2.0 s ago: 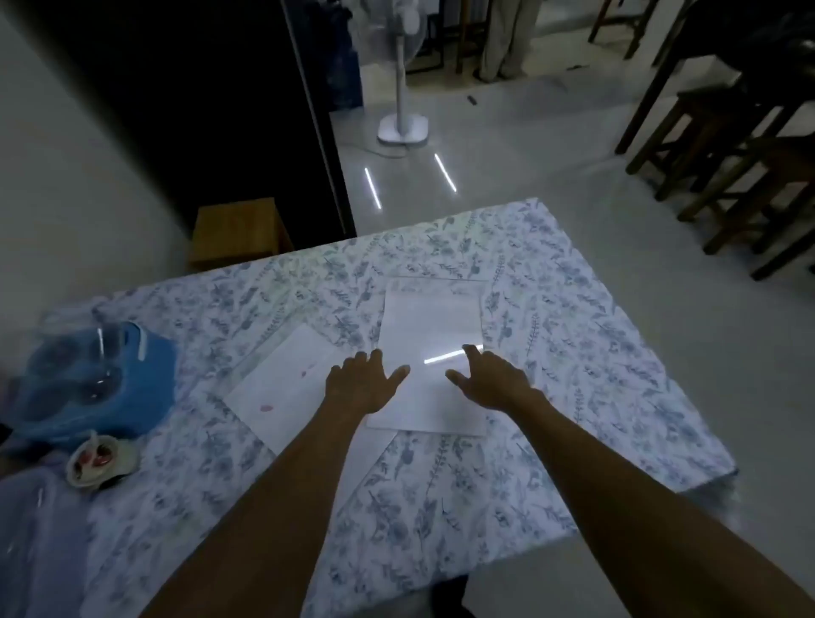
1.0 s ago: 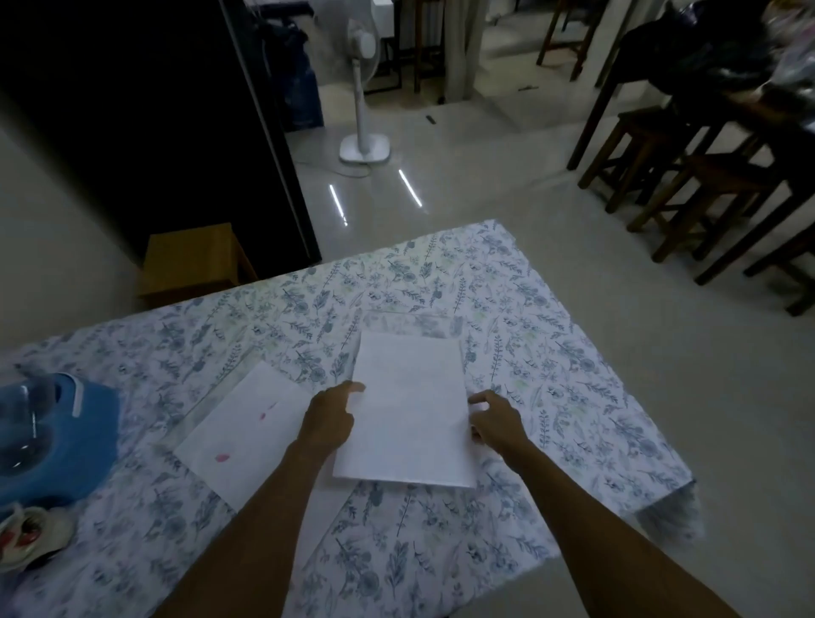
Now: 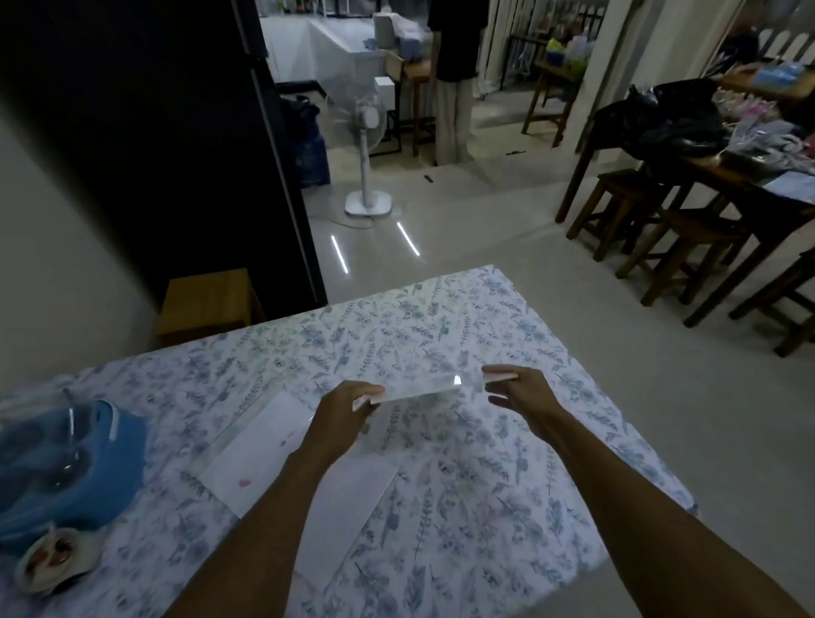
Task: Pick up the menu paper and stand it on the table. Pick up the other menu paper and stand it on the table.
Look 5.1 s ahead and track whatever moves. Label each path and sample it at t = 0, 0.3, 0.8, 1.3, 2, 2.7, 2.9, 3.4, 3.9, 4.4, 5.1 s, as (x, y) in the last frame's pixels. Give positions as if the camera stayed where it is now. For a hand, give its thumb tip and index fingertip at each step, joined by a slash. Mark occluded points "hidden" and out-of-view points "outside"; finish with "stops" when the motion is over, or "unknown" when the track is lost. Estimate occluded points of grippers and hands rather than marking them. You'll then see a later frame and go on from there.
Thai food menu in clear stand: (430, 387) (418, 336) (403, 309) (404, 311) (401, 309) (406, 316) stops
Chinese food menu in clear stand: (290, 482) (290, 482) (290, 482) (290, 482) (290, 482) (290, 482) (290, 482) (290, 482) (291, 488) (283, 483) (240, 395)
left hand: (373, 406)/(379, 395) (368, 341)/(371, 347) (359, 306)/(355, 316) (362, 310)/(354, 313) (363, 310)/(352, 315) (345, 380)/(318, 373) (327, 410)/(298, 404) (286, 477)/(260, 474) (256, 531)/(241, 525) (209, 525)/(218, 508) (178, 410)/(182, 433)
right hand: (492, 382)/(482, 373) (468, 322)/(466, 322) (448, 298)/(444, 299) (454, 313)/(444, 309) (446, 322)/(446, 327) (428, 360)/(457, 335) (410, 380)/(436, 355) (359, 441)/(380, 407) (355, 473)/(368, 453) (349, 456)/(338, 442) (299, 362)/(298, 366)

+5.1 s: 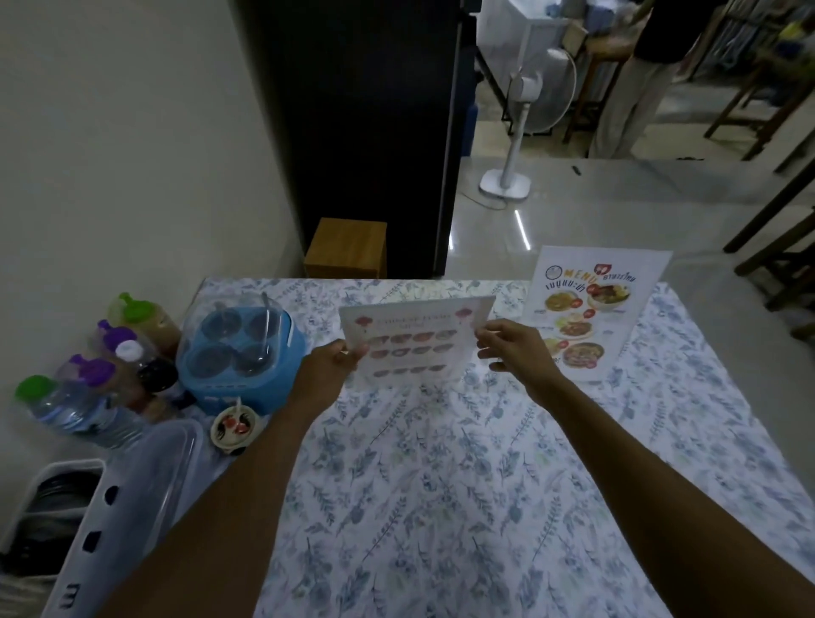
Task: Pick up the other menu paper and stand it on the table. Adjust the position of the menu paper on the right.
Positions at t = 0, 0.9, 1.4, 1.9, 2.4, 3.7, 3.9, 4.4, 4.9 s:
Thai food menu in clear stand: (586, 315) (586, 315) (586, 315) (586, 315) (586, 315) (662, 333) (700, 345) (698, 306) (675, 263)
Chinese food menu in clear stand: (413, 344) (405, 318) stops
left hand: (366, 341)/(358, 362) (364, 314)/(357, 331) (369, 319)/(351, 329) (397, 322)/(362, 328) (504, 326)/(455, 324) (614, 341)/(600, 339) (650, 349)/(632, 345) (657, 319)/(644, 310) (638, 280)/(630, 269)
right hand: (481, 331)/(476, 334) (463, 299)/(463, 302) (462, 304)/(471, 294) (491, 326)/(511, 310) (583, 354)/(600, 341) (703, 369)/(702, 373) (736, 384)/(735, 387) (718, 348)/(734, 346) (698, 308)/(713, 301)

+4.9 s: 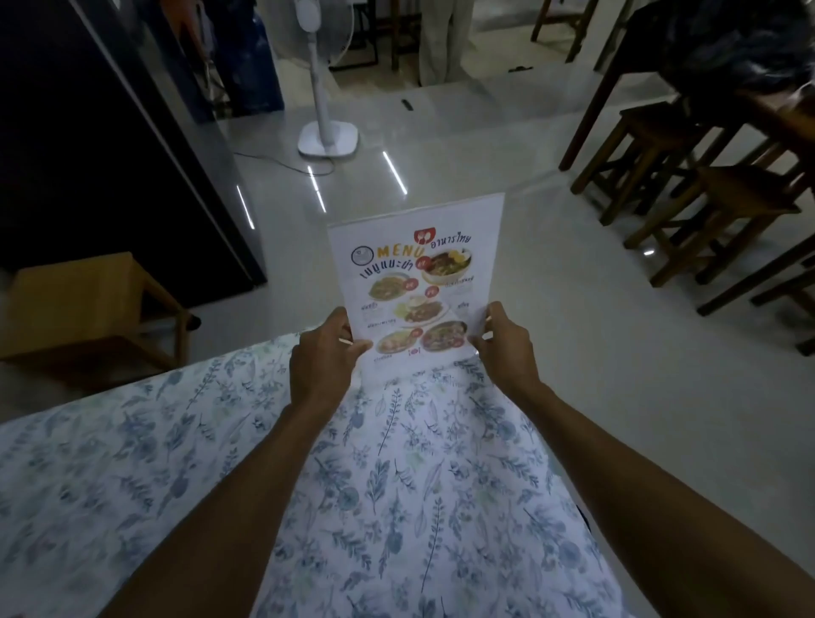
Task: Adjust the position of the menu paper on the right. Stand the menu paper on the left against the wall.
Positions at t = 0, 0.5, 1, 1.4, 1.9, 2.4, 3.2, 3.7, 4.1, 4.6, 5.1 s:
Thai food menu in clear stand: (419, 293) (409, 260) (407, 256) (411, 261) (411, 261) (411, 261) (411, 261) (411, 261) (411, 261) (411, 261) hidden
left hand: (370, 338)/(357, 322) (367, 309)/(347, 307) (371, 310)/(349, 304) (373, 313)/(337, 291) (341, 370)/(290, 333) outside outside outside outside outside outside
right hand: (471, 337)/(485, 326) (464, 306)/(474, 295) (459, 303)/(471, 292) (462, 310)/(483, 285) (469, 351)/(491, 319) outside/(338, 562) outside outside/(19, 568) (11, 574)/(36, 531) outside outside

